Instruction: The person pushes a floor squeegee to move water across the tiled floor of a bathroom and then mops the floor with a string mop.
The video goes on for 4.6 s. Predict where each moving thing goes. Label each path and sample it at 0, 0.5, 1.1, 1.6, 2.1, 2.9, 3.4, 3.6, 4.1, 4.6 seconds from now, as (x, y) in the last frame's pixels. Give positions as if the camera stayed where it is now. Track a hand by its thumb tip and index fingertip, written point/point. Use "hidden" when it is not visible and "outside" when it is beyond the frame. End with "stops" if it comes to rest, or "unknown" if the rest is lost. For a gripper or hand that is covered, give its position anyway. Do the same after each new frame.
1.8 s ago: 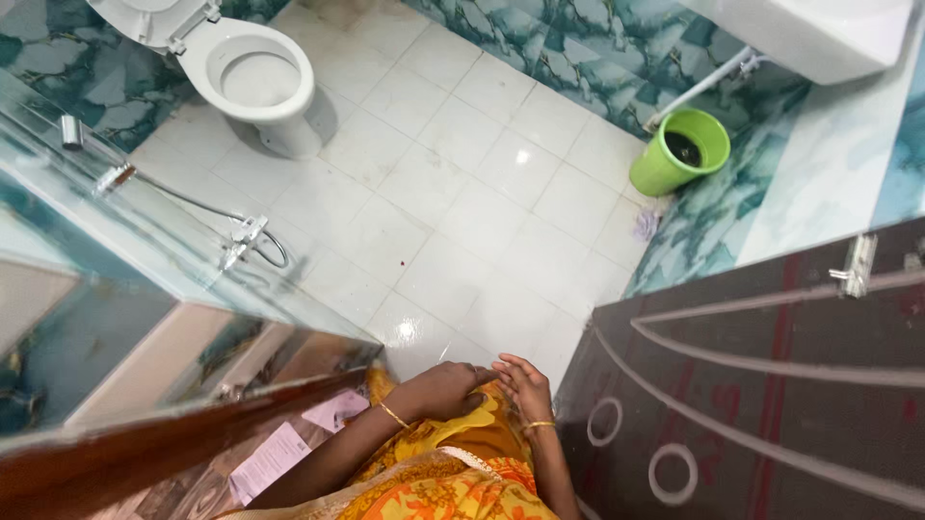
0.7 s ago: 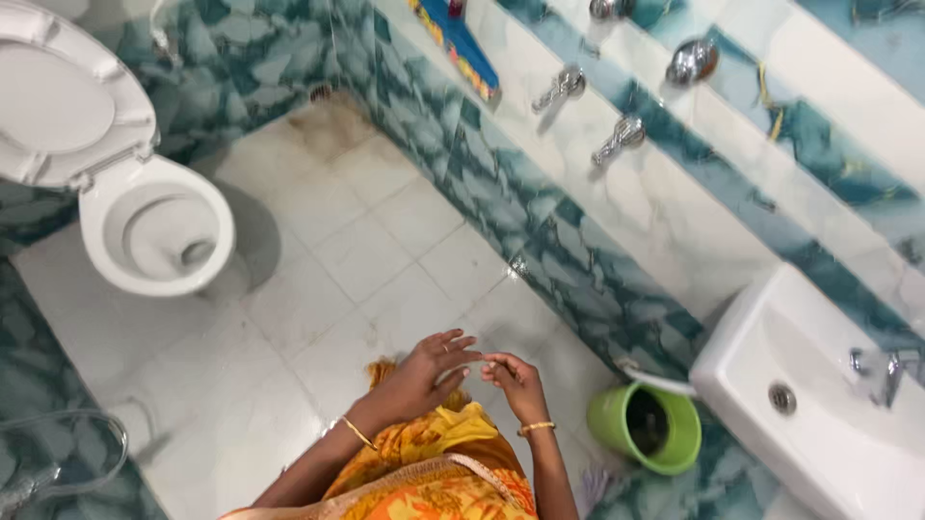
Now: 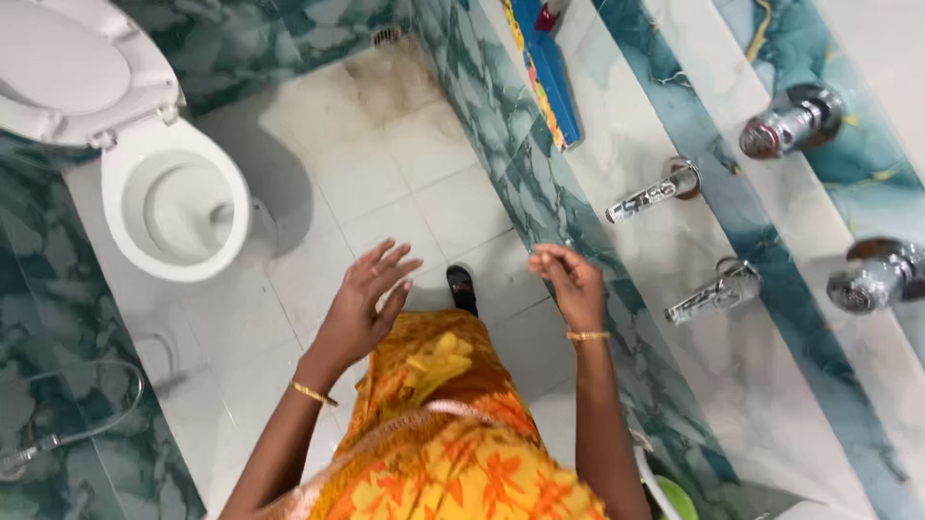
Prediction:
blue floor squeegee with grey handle: (543, 58) (543, 58) (616, 122) (579, 129) (500, 90) (427, 298) (393, 359) (397, 351) (359, 299) (370, 281)
left hand: (408, 287)/(419, 263) (632, 193)/(631, 140) (695, 165)/(688, 144) (670, 160)/(651, 135) (513, 111)/(495, 104) (405, 314)/(407, 305) (400, 392)/(391, 372) (407, 395)/(407, 375) (364, 360)/(371, 362) (389, 357)/(401, 380)
right hand: (546, 255)/(539, 246) (628, 181)/(640, 151) (651, 187)/(659, 168) (598, 195)/(608, 174) (526, 123)/(546, 64) (399, 394)/(397, 375) (408, 471)/(395, 438) (397, 440)/(390, 403) (361, 369)/(357, 367) (390, 362)/(388, 375)

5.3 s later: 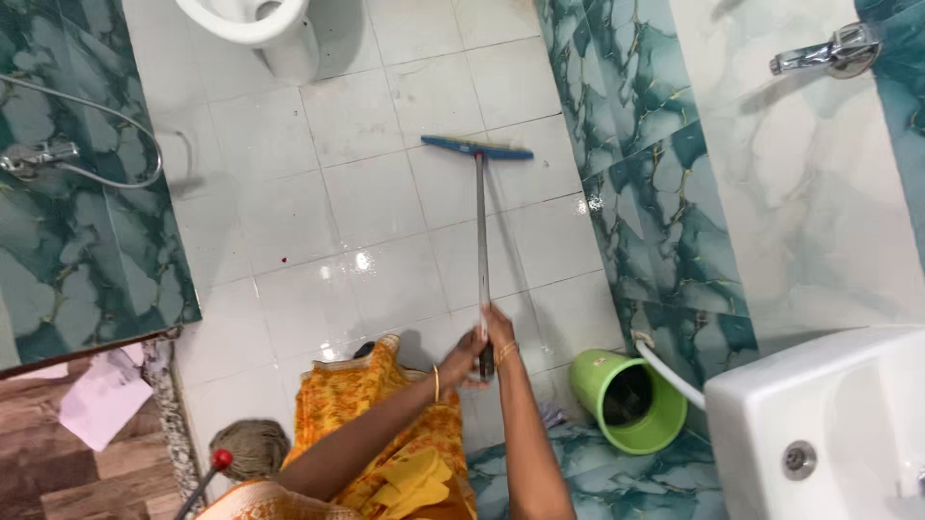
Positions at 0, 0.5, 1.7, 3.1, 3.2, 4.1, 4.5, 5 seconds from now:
blue floor squeegee with grey handle: (481, 224) (505, 323) (549, 122) (607, 58) (598, 77) (595, 83) outside (605, 21)
left hand: (485, 333)/(485, 344) (537, 476)/(538, 480) (558, 225)/(559, 232) (626, 176)/(599, 179) (618, 219)/(595, 212) (607, 208)/(581, 190) (638, 115)/(611, 105) (633, 122)/(622, 148)
right hand: (480, 298)/(475, 296) (524, 452)/(518, 447) (549, 197)/(541, 202) (595, 159)/(590, 157) (593, 194)/(592, 181) (590, 181)/(587, 173) (611, 73)/(605, 71) (601, 142)/(590, 141)

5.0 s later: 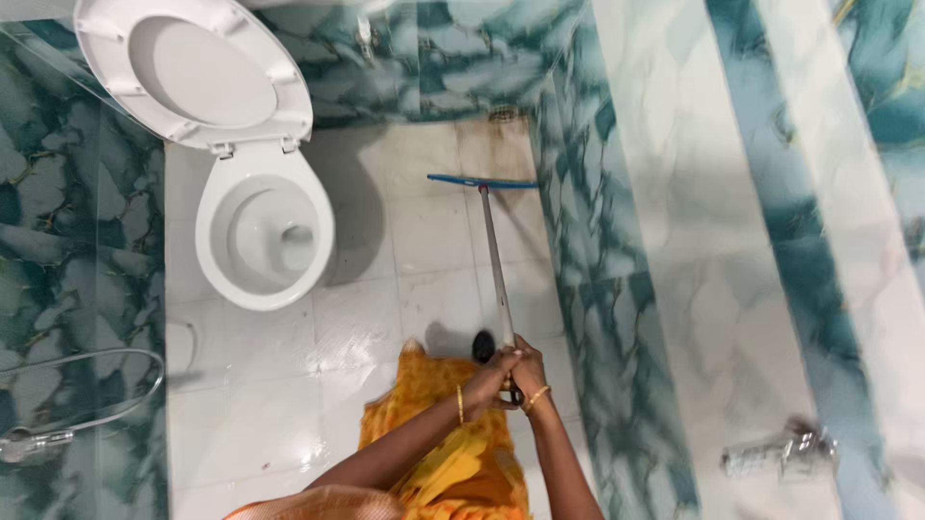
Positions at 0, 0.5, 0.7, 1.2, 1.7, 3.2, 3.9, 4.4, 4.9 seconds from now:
blue floor squeegee with grey handle: (493, 248) (477, 323) (482, 300) (496, 250) (516, 279) (194, 482) (246, 406) (179, 461) (279, 387)
left hand: (515, 349)/(519, 360) (508, 446)/(495, 463) (507, 409)/(500, 427) (517, 339)/(497, 335) (553, 377)/(548, 331) (282, 431)/(284, 421) (302, 356)/(304, 355) (265, 439)/(273, 429) (369, 355)/(369, 355)
right hand: (505, 346)/(498, 342) (487, 426)/(491, 415) (494, 400)/(493, 394) (500, 317)/(496, 316) (552, 365)/(546, 363) (224, 496)/(231, 491) (251, 403)/(255, 400) (245, 488)/(244, 486) (336, 409)/(340, 405)

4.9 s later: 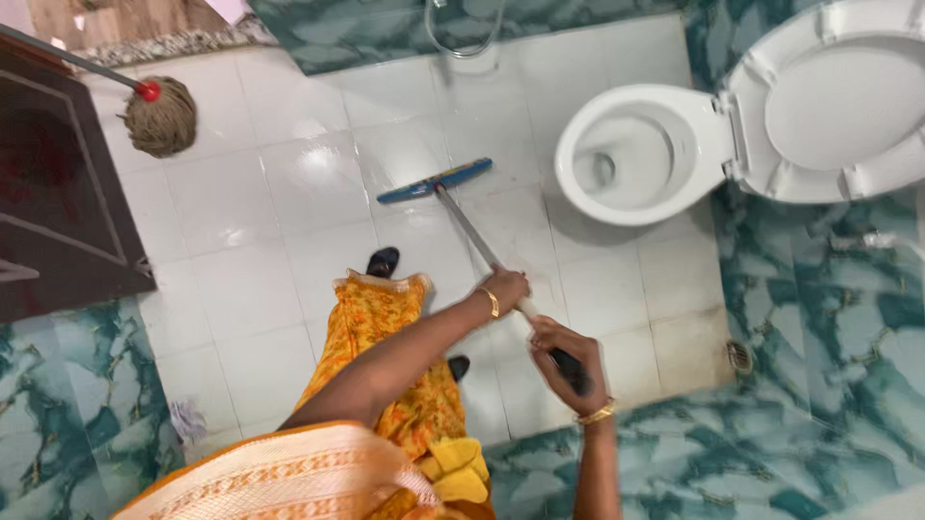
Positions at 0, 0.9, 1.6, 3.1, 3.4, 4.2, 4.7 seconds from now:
blue floor squeegee with grey handle: (477, 243) (373, 280) (473, 306) (549, 209) (563, 296) (566, 257) (603, 275)
left hand: (517, 302)/(517, 302) (399, 316)/(413, 301) (516, 342)/(524, 345) (555, 277)/(556, 282) (575, 353)/(575, 354) (558, 300)/(560, 301) (576, 343)/(578, 347)
right hand: (534, 346)/(541, 349) (402, 356)/(414, 367) (519, 385)/(524, 396) (610, 301)/(618, 318) (618, 404)/(623, 417) (608, 337)/(611, 345) (605, 367)/(612, 369)

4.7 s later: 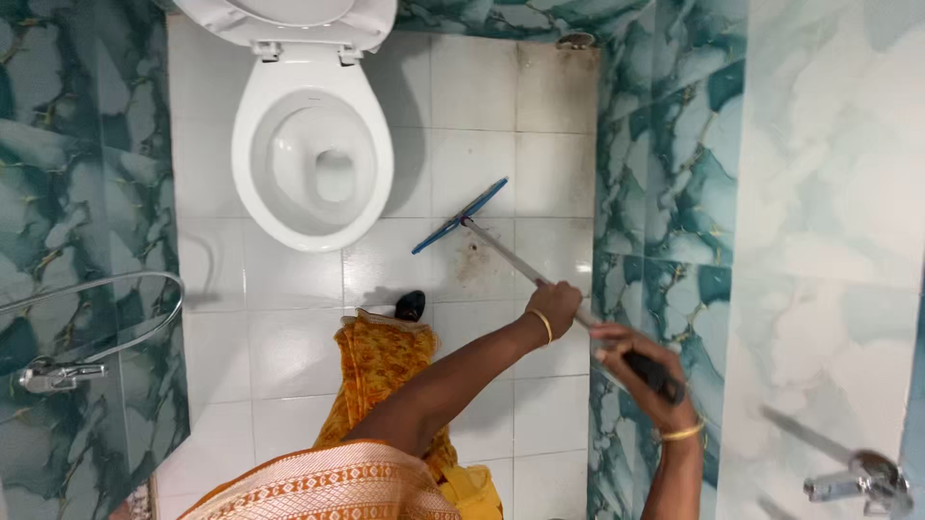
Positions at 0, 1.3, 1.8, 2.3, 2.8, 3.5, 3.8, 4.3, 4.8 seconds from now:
blue floor squeegee with grey handle: (520, 264) (475, 293) (537, 217) (548, 409) (602, 333) (590, 291) (620, 206) (654, 170) (602, 277)
left hand: (566, 309)/(570, 307) (440, 429)/(477, 397) (469, 376)/(488, 332) outside outside/(591, 473) (605, 461)/(593, 444) (630, 356)/(612, 323) (632, 348)/(632, 309) (592, 430)/(584, 429)
right hand: (601, 359)/(606, 355) (462, 422)/(454, 432) (533, 313)/(530, 322) outside (596, 429)/(591, 439) (597, 410)/(591, 402) (624, 318)/(614, 314) (666, 244)/(666, 246) (602, 397)/(604, 377)

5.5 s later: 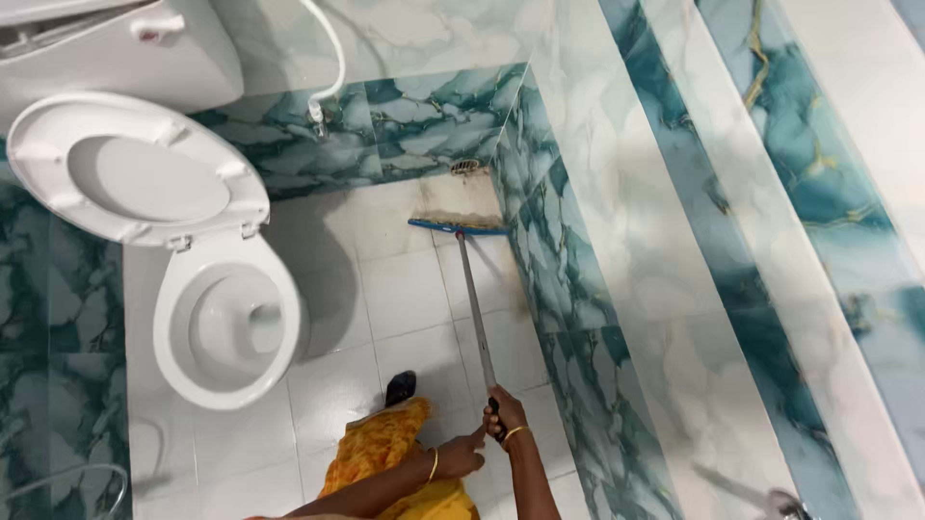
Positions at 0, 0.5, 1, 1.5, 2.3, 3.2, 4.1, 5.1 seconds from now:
blue floor squeegee with grey handle: (473, 292) (464, 224) (473, 309) (505, 375) (469, 260) (477, 375) (459, 234) (403, 360)
left hand: (483, 457)/(483, 420) (495, 357)/(489, 312) (505, 459)/(508, 461) outside (511, 388)/(511, 354) outside (486, 389)/(490, 363) (448, 510)/(437, 513)
right hand: (491, 387)/(490, 383) (483, 285)/(486, 294) (497, 400)/(497, 404) (537, 479)/(539, 466) (484, 322)/(488, 334) (506, 461)/(502, 463) (482, 300)/(481, 307) (427, 459)/(430, 452)

